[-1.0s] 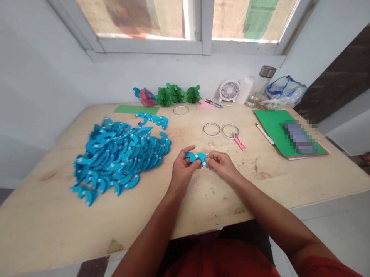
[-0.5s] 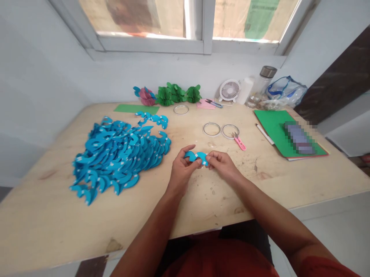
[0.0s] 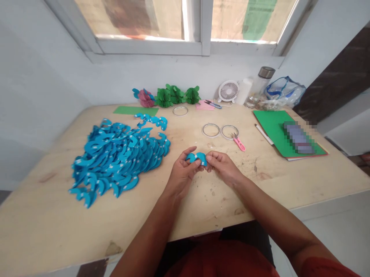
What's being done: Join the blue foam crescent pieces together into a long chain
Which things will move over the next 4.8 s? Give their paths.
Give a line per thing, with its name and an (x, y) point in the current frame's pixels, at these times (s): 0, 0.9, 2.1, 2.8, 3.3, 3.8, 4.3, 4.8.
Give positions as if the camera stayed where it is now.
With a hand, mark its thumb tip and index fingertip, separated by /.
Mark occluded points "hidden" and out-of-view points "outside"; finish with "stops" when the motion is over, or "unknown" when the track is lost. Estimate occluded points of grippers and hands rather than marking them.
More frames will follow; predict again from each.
left hand: (202, 161)/(196, 148) (202, 162)/(197, 148) (202, 160)/(191, 148) (203, 160)/(191, 148) (203, 161)/(192, 150) (199, 160)/(186, 147) (200, 159)/(187, 147) (189, 154)/(174, 146)
right hand: (206, 157)/(206, 164) (204, 160)/(205, 164) (202, 160)/(206, 165) (199, 163)/(205, 167) (200, 164)/(205, 167) (205, 156)/(205, 165) (202, 162)/(206, 165) (204, 157)/(207, 161)

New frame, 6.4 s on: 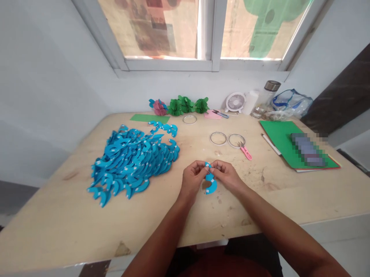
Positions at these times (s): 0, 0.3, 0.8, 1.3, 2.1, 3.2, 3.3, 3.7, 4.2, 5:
joined blue foam crescent pieces: (211, 179) (212, 178) (212, 179) (213, 178) (209, 178) (204, 177) (204, 177) (211, 179) (210, 178) (211, 168)

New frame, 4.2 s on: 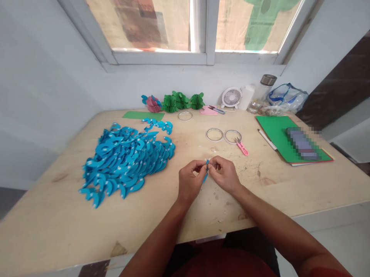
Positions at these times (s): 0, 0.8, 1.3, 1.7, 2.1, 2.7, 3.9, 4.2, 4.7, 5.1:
joined blue foam crescent pieces: (206, 175) (207, 165) (207, 176) stops

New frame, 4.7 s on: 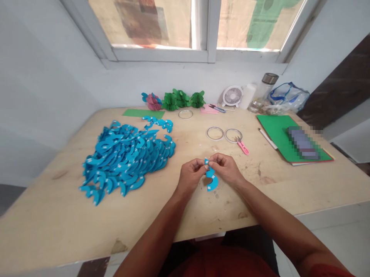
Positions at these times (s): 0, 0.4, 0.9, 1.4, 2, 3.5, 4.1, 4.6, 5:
left hand: (210, 167)/(210, 166) (209, 166)/(208, 166) (205, 164)/(207, 164) (204, 164)/(205, 162) (205, 164)/(208, 164) (202, 160)/(204, 163) (204, 160)/(203, 160) stops

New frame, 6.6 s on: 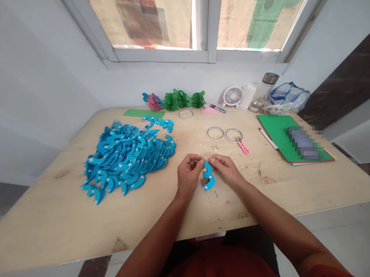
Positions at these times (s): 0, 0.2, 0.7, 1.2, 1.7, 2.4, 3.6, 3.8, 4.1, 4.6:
right hand: (209, 159)/(211, 169) (206, 164)/(208, 167) (206, 166)/(207, 168) (212, 158)/(210, 159) (210, 163)/(208, 162) (210, 160)/(205, 162) (205, 168)/(206, 168) stops

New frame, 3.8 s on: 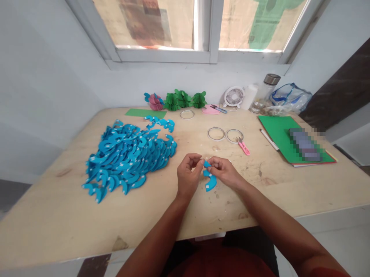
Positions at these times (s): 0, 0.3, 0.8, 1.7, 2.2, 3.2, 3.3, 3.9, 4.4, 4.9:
joined blue foam crescent pieces: (209, 175) (209, 175) (209, 175) (209, 175) (209, 174) (209, 174) (208, 174) (211, 168) (210, 166) (213, 164)
left hand: (204, 161)/(201, 159) (204, 161)/(202, 161) (204, 161)/(202, 161) (203, 160)/(202, 157) (208, 164)/(206, 158) (205, 165)/(206, 160) (205, 165)/(205, 158) (211, 165)/(209, 158) (213, 169)/(212, 161) (214, 169)/(214, 159)
right hand: (205, 169)/(206, 169) (205, 170)/(206, 171) (205, 169)/(207, 171) (206, 170)/(207, 170) (206, 168)/(207, 168) (205, 168)/(207, 169) (205, 167)/(207, 169) (209, 163)/(209, 164) (212, 163)/(210, 162) (213, 161)/(212, 160)

